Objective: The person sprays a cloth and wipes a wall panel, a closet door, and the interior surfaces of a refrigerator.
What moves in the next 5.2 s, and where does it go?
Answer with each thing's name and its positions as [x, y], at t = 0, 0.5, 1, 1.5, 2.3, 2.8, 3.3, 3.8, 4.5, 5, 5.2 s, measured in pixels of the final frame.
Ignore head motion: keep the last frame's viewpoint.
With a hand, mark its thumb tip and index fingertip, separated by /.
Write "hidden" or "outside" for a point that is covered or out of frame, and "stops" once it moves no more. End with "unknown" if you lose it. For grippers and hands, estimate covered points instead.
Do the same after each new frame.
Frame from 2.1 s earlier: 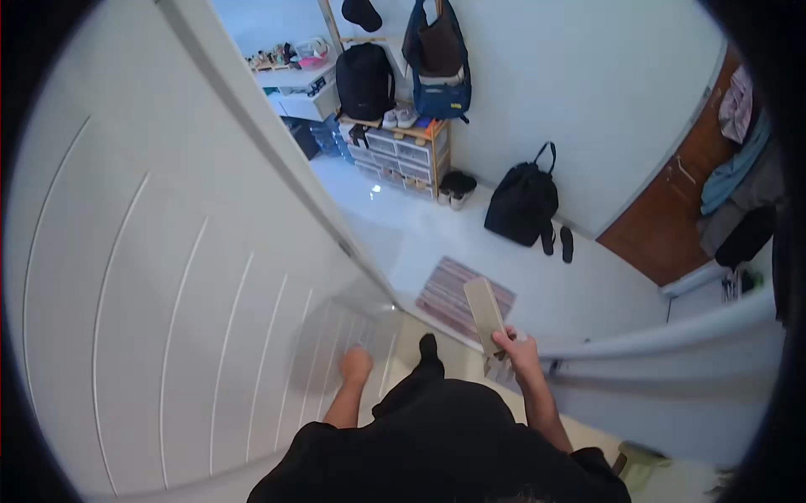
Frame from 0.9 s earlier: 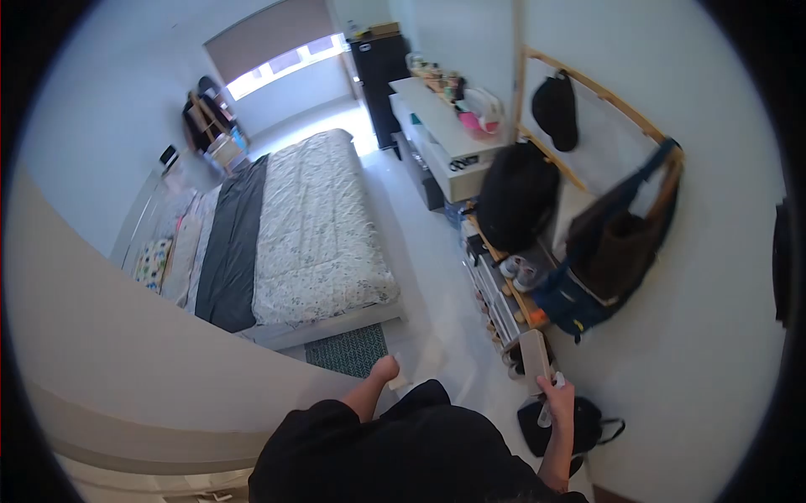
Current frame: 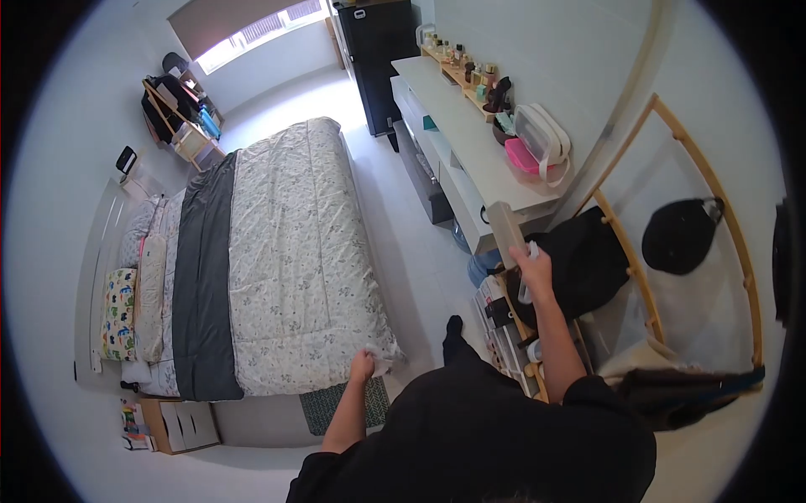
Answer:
beige rectangular case: [508, 234] [496, 168] [501, 168] stops
small clear spray bottle: [528, 277] [510, 181] [514, 184] [526, 205] [504, 254] [516, 338] [520, 368] [512, 301] [455, 181] [380, 127] [368, 117]
white wiping cloth: [377, 361] [370, 299] [366, 247] [376, 225] [493, 223] [531, 322] [517, 358] [509, 291] [453, 194] [383, 133] [366, 121]
left hand: [370, 352]/[371, 352] [370, 350]/[369, 353] [368, 229]/[369, 232] [381, 215]/[381, 220] [495, 216]/[499, 227] [541, 318]/[544, 334] [550, 357]/[550, 374] [523, 276]/[527, 289] [464, 171]/[476, 182] [377, 124]/[391, 127] [357, 116]/[371, 117]
right hand: [513, 248]/[517, 249] [500, 181]/[513, 176] [503, 184]/[520, 180] [518, 198]/[533, 198] [513, 244]/[526, 234] [518, 331]/[564, 316] [512, 364]/[564, 347] [505, 301]/[539, 260] [448, 185]/[459, 147] [381, 135]/[367, 113] [368, 124]/[354, 104]

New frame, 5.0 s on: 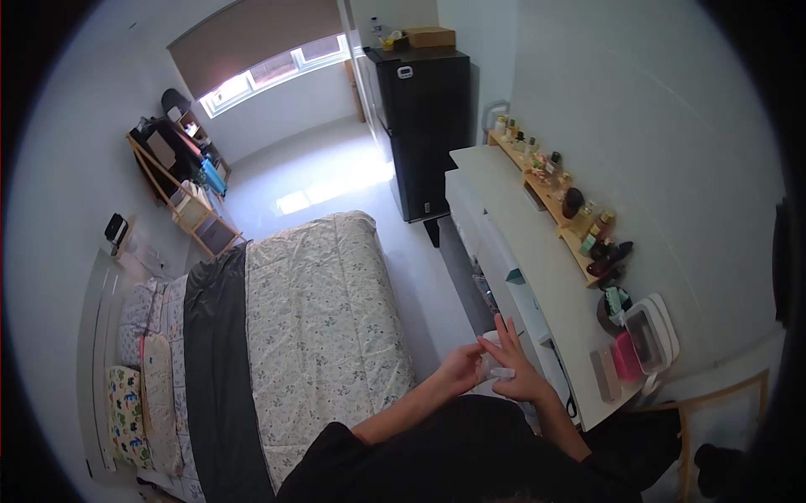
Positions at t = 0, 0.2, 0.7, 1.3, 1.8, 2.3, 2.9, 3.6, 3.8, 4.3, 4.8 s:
small clear spray bottle: [501, 373] [482, 350] [466, 251] [485, 164] [450, 156] [409, 134] [412, 159] [448, 137] [486, 121] [497, 75] [507, 51]
white wiping cloth: [491, 356] [467, 333] [444, 262] [417, 198] [409, 166] [400, 146] [389, 164] [432, 131] [451, 125] [457, 102] [487, 72]
left hand: [484, 342]/[501, 342] [454, 324]/[470, 320] [435, 242]/[446, 243] [402, 183]/[414, 187] [395, 155]/[405, 158] [398, 153]/[408, 156] [381, 151]/[389, 155] [422, 123]/[430, 126] [443, 114]/[451, 118] [454, 95]/[460, 99] [484, 71]/[484, 77]
right hand: [500, 382]/[479, 341] [479, 358]/[456, 317] [465, 263]/[438, 222] [475, 162]/[475, 149] [444, 159]/[448, 146] [406, 134]/[405, 124] [413, 142]/[415, 141] [446, 132]/[450, 130] [478, 119]/[488, 117] [491, 74]/[504, 72] [501, 51]/[513, 50]

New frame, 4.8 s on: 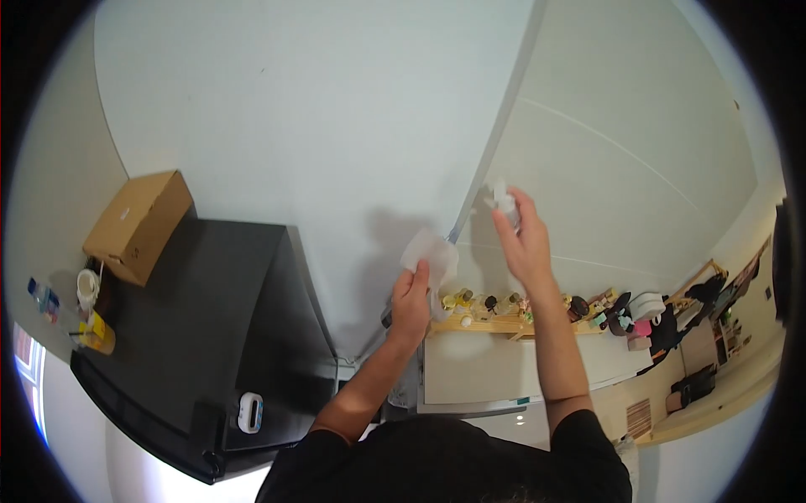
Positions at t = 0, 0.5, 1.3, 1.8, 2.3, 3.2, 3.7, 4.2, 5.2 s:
small clear spray bottle: [506, 207] [635, 163] [625, 378] [629, 374] [635, 365] [653, 393] [663, 380] [683, 356] [693, 343]
white wiping cloth: [431, 262] [469, 194] [537, 143] [554, 20] outside [704, 63] [716, 93] [732, 141] [749, 170]
left hand: [419, 262]/[430, 276] [488, 209]/[486, 227] [570, 187]/[558, 131] [602, 22]/outside outside [726, 94]/[709, 59] [730, 124]/[726, 93] [740, 167]/[744, 141] [753, 185]/[753, 163]
right hand: [497, 214]/[509, 195] [626, 164]/[626, 136] [634, 361]/[638, 351] [640, 357]/[642, 347] [642, 352]/[643, 342] [659, 383]/[660, 377] [668, 373]/[667, 368] [685, 351]/[685, 344] [694, 339]/[693, 336]

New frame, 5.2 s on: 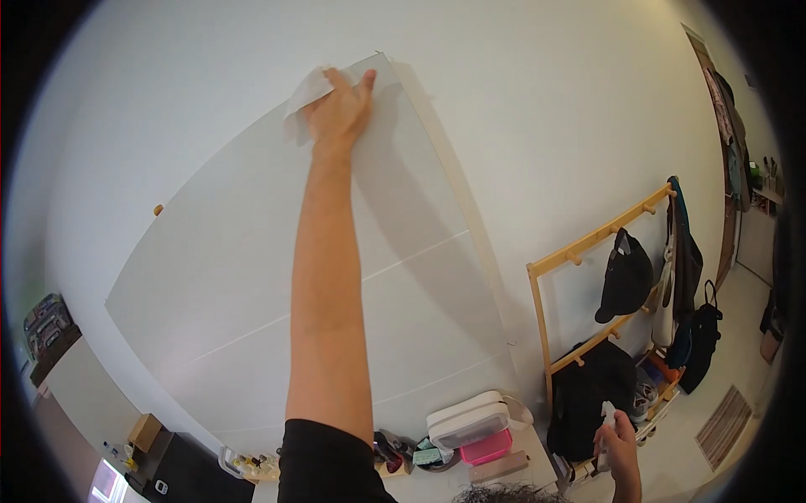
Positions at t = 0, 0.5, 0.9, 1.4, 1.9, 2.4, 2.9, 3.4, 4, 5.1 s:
small clear spray bottle: [606, 433] [588, 437] [594, 437] [602, 436] [621, 439] [628, 450] [617, 455] [604, 446] [619, 451] [595, 465]
white wiping cloth: [312, 101] [261, 129] [222, 166] [394, 102] [470, 245] [497, 311] [464, 224] [407, 123] [464, 298] [420, 241]
left hand: [369, 76]/[323, 70] [308, 109]/[273, 103] [275, 146]/[233, 136] [447, 125]/[416, 102] [497, 269]/[487, 247] [519, 333]/[519, 315] [494, 252]/[473, 246] [450, 155]/[441, 124] [481, 324]/[491, 291] [454, 258]/[436, 217]
right hand: [604, 427]/[605, 416] [585, 433]/[587, 420] [590, 431]/[592, 418] [599, 430]/[601, 415] [619, 432]/[621, 420] [627, 442]/[628, 432] [619, 445]/[619, 436] [602, 438]/[603, 427] [620, 440]/[620, 430] [598, 454]/[600, 443]

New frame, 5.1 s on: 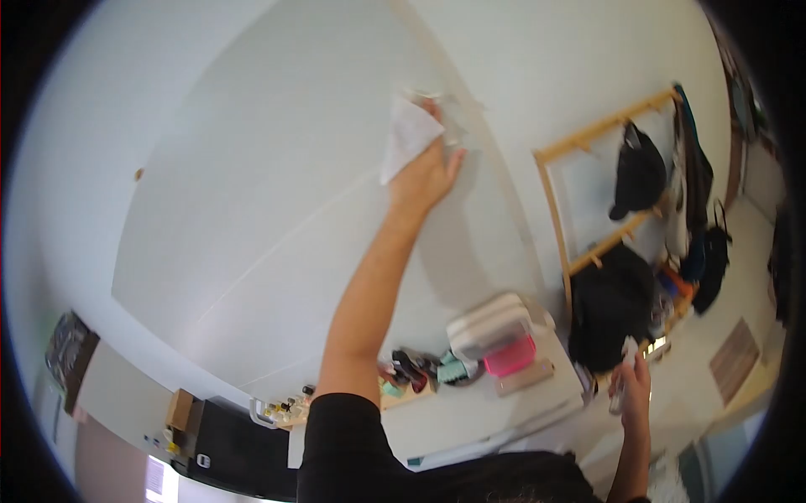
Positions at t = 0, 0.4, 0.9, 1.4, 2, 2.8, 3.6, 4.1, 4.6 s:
small clear spray bottle: [622, 376] [595, 375] [594, 367] [592, 356] [646, 358] [634, 352] [602, 346] [577, 352] [530, 364]
white wiping cloth: [414, 132] [216, 144] [171, 199] [182, 143] [285, 29] [385, 68] [293, 49] [235, 75] [333, 164]
left hand: [454, 147]/[428, 105] [250, 116]/[213, 112] [195, 147]/[164, 158] [229, 85]/[187, 94] outside [461, 87]/[410, 42] [362, 59]/[320, 19] [304, 66]/[259, 40] [384, 208]/[361, 152]
right hand: [625, 363]/[626, 351] [599, 360]/[599, 351] [593, 352]/[592, 342] [593, 340]/[592, 334] [649, 350]/[643, 345] [635, 338]/[633, 330] [601, 333]/[599, 328] [577, 339]/[575, 334] [525, 352]/[525, 341]

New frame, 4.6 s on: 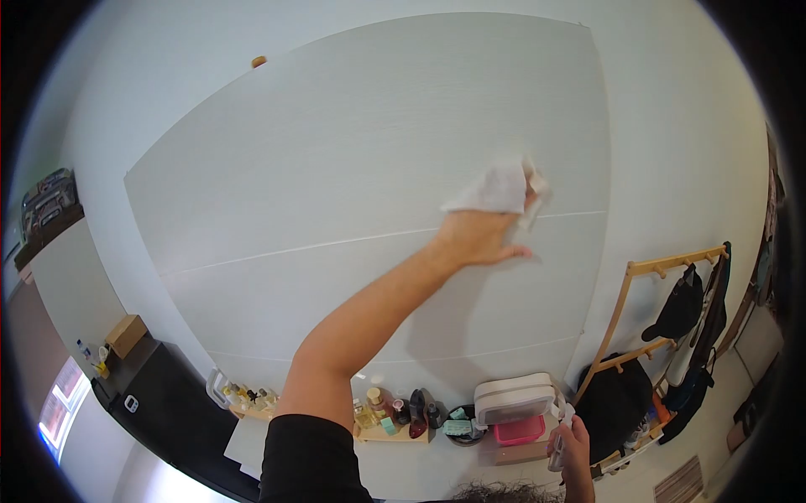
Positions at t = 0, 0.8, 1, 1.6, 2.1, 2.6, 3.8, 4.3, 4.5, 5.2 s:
small clear spray bottle: [560, 438] [507, 456] [502, 456] [479, 453] [433, 448] [347, 441] [348, 441] [319, 437] [319, 444] [278, 453]
white wiping cloth: [500, 190] [323, 70] [343, 87] [407, 206] [237, 127] [138, 199] [140, 198] [169, 223] [203, 242] [183, 458]
left hand: [529, 256]/[531, 194] [391, 83]/[361, 38] [410, 110]/[378, 59] [434, 268]/[447, 205] [281, 147]/[261, 103] [156, 182]/[139, 169] [160, 183]/[141, 170] [210, 224]/[181, 192] [230, 263]/[214, 236] [164, 451]/[172, 447]
right hand: [561, 426]/[560, 417] [509, 445]/[511, 438] [502, 446]/[505, 438] [477, 443]/[476, 434] [433, 437]/[435, 430] [347, 429]/[350, 426] [346, 430]/[354, 426] [315, 427]/[325, 419] [316, 433]/[326, 425] [268, 441]/[267, 435]

